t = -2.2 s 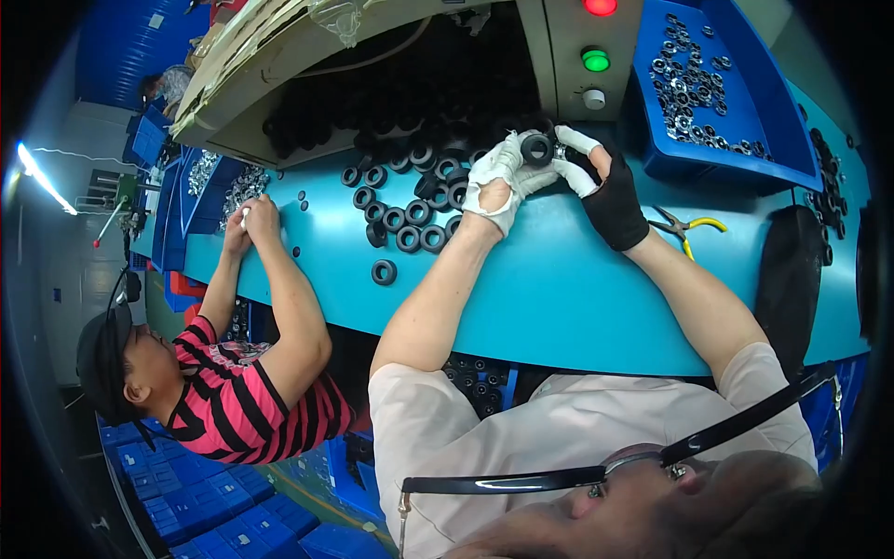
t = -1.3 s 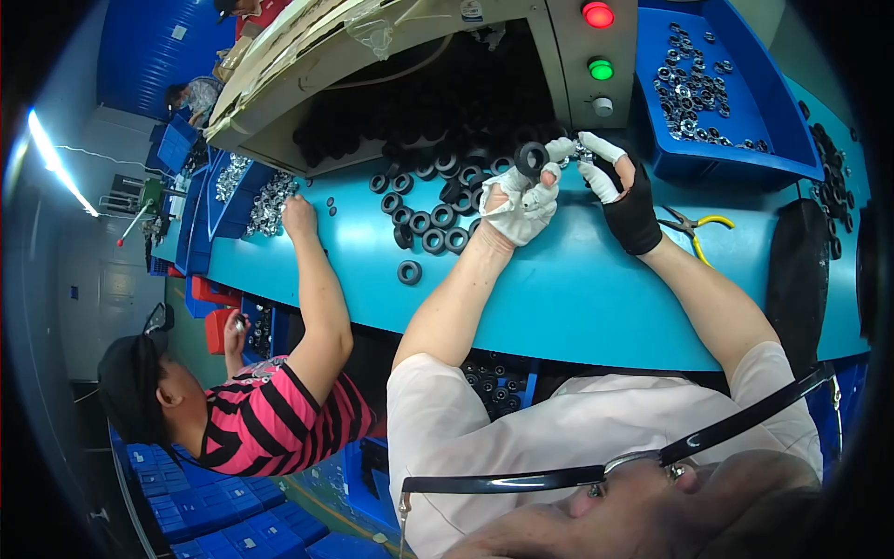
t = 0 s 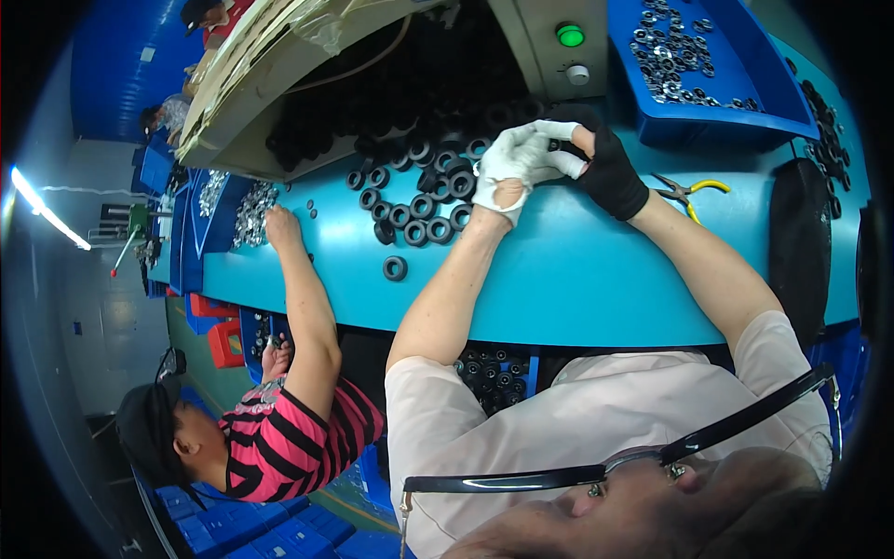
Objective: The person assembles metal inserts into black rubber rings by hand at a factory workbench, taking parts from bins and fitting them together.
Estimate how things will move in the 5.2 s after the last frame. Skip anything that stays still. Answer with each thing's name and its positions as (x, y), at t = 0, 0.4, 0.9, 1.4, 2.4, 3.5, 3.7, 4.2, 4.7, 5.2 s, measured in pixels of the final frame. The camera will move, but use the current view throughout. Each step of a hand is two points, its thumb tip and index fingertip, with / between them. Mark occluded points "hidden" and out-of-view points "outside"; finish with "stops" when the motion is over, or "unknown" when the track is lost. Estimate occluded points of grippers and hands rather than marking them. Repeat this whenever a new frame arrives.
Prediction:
yellow-handled pliers: (684, 194) (684, 194) (684, 194) (684, 194) (667, 246) (576, 201) (573, 158) (575, 151) (520, 149) (513, 154)
black rubber ring: (556, 145) (551, 145) (555, 146) (556, 150) (512, 129) (520, 138) (519, 142) (527, 146) (514, 146) (511, 149)
left hand: (545, 136)/(551, 131) (567, 152)/(554, 136) (556, 150)/(547, 138) (565, 150)/(551, 144) (514, 122)/(518, 113) (486, 114)/(526, 111) (485, 112)/(525, 111) (494, 114)/(544, 110) (478, 115)/(524, 102) (478, 117)/(522, 105)
right hand: (557, 158)/(545, 129) (555, 166)/(558, 131) (550, 168)/(563, 142) (553, 166)/(560, 147) (657, 296)/(666, 227) (579, 208)/(562, 194) (578, 178)/(577, 155) (577, 168)/(583, 152) (566, 160)/(558, 150) (554, 157)/(547, 139)

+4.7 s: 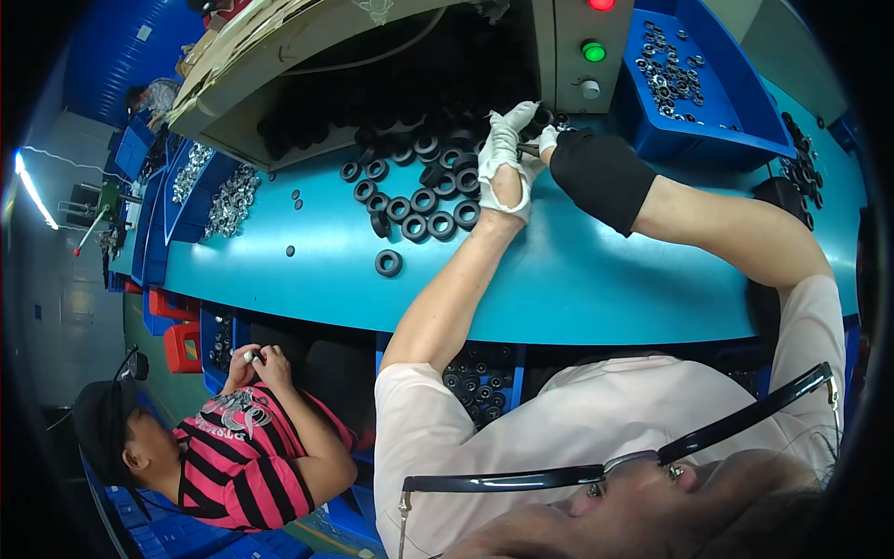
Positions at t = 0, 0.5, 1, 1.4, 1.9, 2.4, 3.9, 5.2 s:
yellow-handled pliers: (534, 150) (528, 152) (535, 134) (539, 138) (679, 223) (690, 220) stops
black rubber ring: (522, 150) (518, 152) (509, 141) (508, 142) (510, 144) (550, 152) (523, 123) (537, 138)
shiny metal insert: (529, 147) (520, 144) (512, 141) (508, 142) (510, 144) (551, 151) (543, 200) hidden
left hand: (493, 114)/(535, 110) (491, 117)/(531, 112) (478, 105)/(527, 102) (470, 110)/(521, 99) (469, 112)/(528, 101) (504, 115)/(565, 124) (525, 127)/(510, 111) (533, 138)/(524, 120)
right hand: (572, 166)/(565, 156) (561, 162)/(555, 145) (564, 140)/(560, 134) (571, 143)/(570, 139) (681, 237)/(677, 201) (553, 177)/(550, 123) (543, 218)/(544, 195) (557, 156)/(554, 132)

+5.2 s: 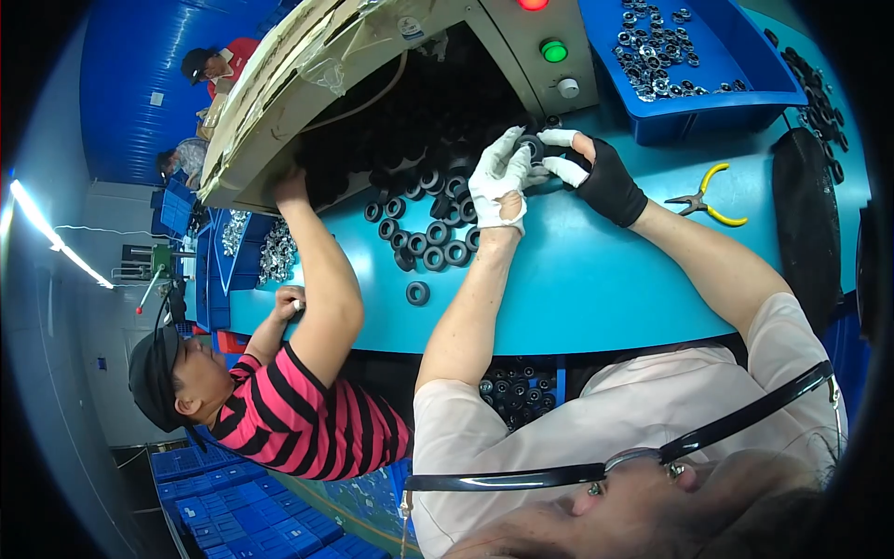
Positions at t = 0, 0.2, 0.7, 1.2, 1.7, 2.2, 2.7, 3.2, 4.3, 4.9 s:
black rubber ring: (529, 150) (534, 145) (530, 150) (525, 148) (486, 342) hidden hidden hidden hidden hidden
shiny metal insert: hidden hidden (530, 150) (525, 148) (486, 342) hidden hidden hidden hidden hidden
black rubber ring: hidden hidden hidden hidden hidden hidden hidden hidden (519, 163) (488, 172)
shiny metal insert: hidden hidden hidden hidden hidden (556, 149) (544, 168) (541, 165) (541, 161) (549, 148)
left hand: (525, 151)/(514, 132) (521, 145)/(523, 128) (508, 144)/(522, 132) (500, 140)/(517, 132) (467, 305)/(473, 291) (500, 351)/(510, 335) (431, 35)/(422, 18) (447, 53)/(436, 35) (498, 161)/(519, 156) (488, 172)/(506, 152)
right hand: (551, 165)/(544, 139) (553, 165)/(543, 141) (556, 155)/(550, 134) (560, 149)/(552, 130) (545, 179)/(539, 149) (543, 164)/(531, 140) (541, 182)/(536, 156) (539, 183)/(531, 155) (544, 174)/(536, 143) (550, 161)/(547, 131)

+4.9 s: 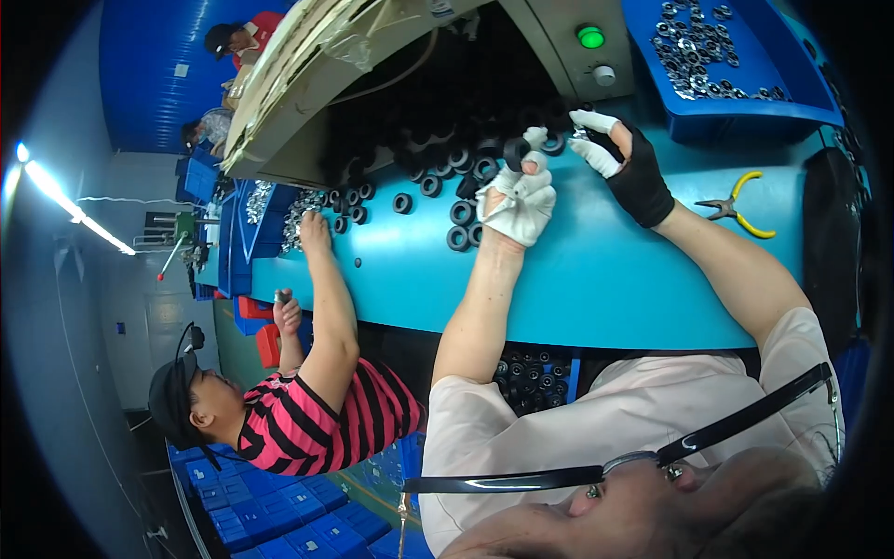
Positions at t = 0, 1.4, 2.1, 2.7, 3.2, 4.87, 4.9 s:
black rubber ring: (517, 154) (565, 157) (564, 163) (571, 158) (557, 156) (551, 309) (535, 345)
shiny metal insert: (580, 134) (572, 167) (568, 170) (567, 167) (565, 165) (551, 309) (535, 345)
left hand: (517, 154)/(536, 135) (575, 171)/(560, 143) (568, 165)/(560, 155) (548, 155)/(556, 156) (566, 158)/(555, 151) (544, 300)/(546, 297) (531, 328)/(532, 325)
right hand: (580, 148)/(578, 117) (575, 176)/(568, 136) (567, 186)/(572, 158) (564, 174)/(573, 156) (567, 177)/(558, 152) (596, 127)/(593, 102) (592, 131)/(592, 102)

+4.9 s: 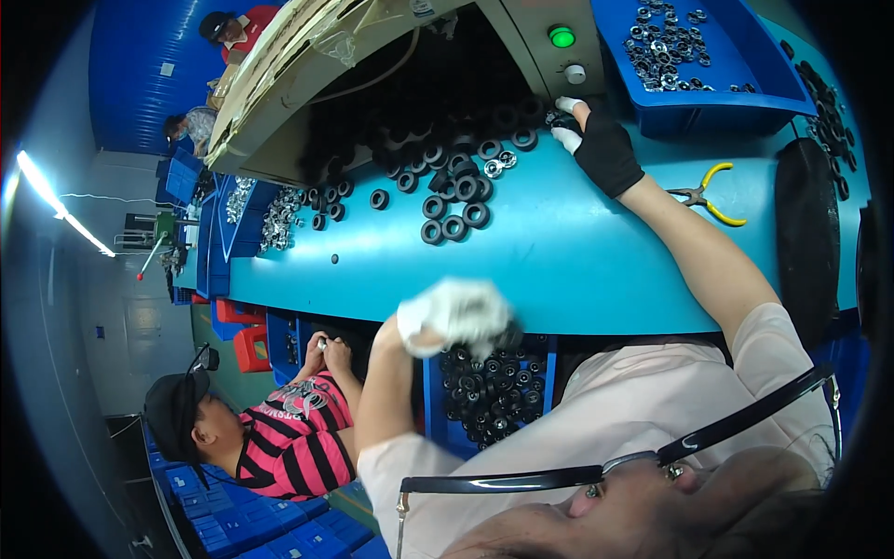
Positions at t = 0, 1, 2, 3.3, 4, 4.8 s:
black rubber ring: hidden hidden hidden (446, 90) (529, 134) (502, 154)
shiny metal insert: hidden (548, 117) (564, 109) (545, 123) (544, 125) (542, 129)
left hand: (502, 318)/(503, 316) (527, 176)/(509, 145) (512, 102)/(494, 77) (463, 82)/(459, 74) (522, 140)/(517, 127) (493, 155)/(513, 123)
right hand: (560, 129)/(559, 102) (555, 127)/(549, 101) (561, 121)/(557, 94) (548, 139)/(549, 111) stops

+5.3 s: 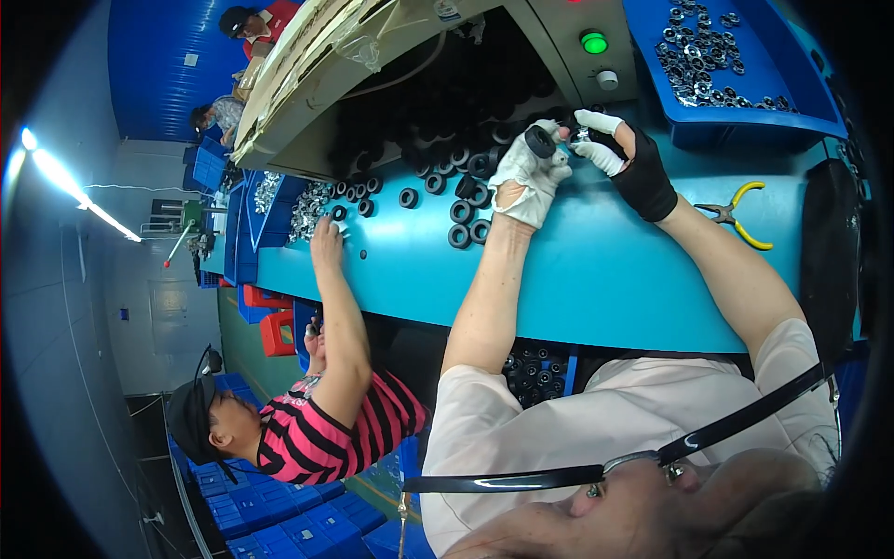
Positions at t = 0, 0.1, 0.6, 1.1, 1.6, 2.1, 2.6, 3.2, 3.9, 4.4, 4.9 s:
black rubber ring: (539, 141) (539, 140) (563, 148) (571, 151) (579, 155) (582, 155) (566, 153) (565, 141) (576, 140) (577, 150) (581, 143)
shiny metal insert: (580, 136) (578, 138) (580, 151) (576, 156) (582, 163) hidden hidden (566, 142) (576, 141) hidden hidden
left hand: (531, 142)/(544, 124) (531, 138)/(536, 122) (557, 145)/(553, 134) (561, 147)/(563, 136) (584, 164)/(568, 146) (572, 154)/(563, 137) (579, 153)/(565, 148) (565, 147)/(564, 131) (565, 148)/(564, 131) (577, 155)/(572, 146) (562, 145)/(569, 137)
right hand: (583, 153)/(581, 118) (583, 155)/(581, 119) (580, 163)/(575, 133) (575, 167)/(570, 138) (583, 168)/(579, 140) (576, 173)/(574, 141) (581, 172)/(570, 143) (583, 147)/(573, 128) (580, 152)/(572, 131) (583, 161)/(576, 140) (575, 157)/(573, 141)

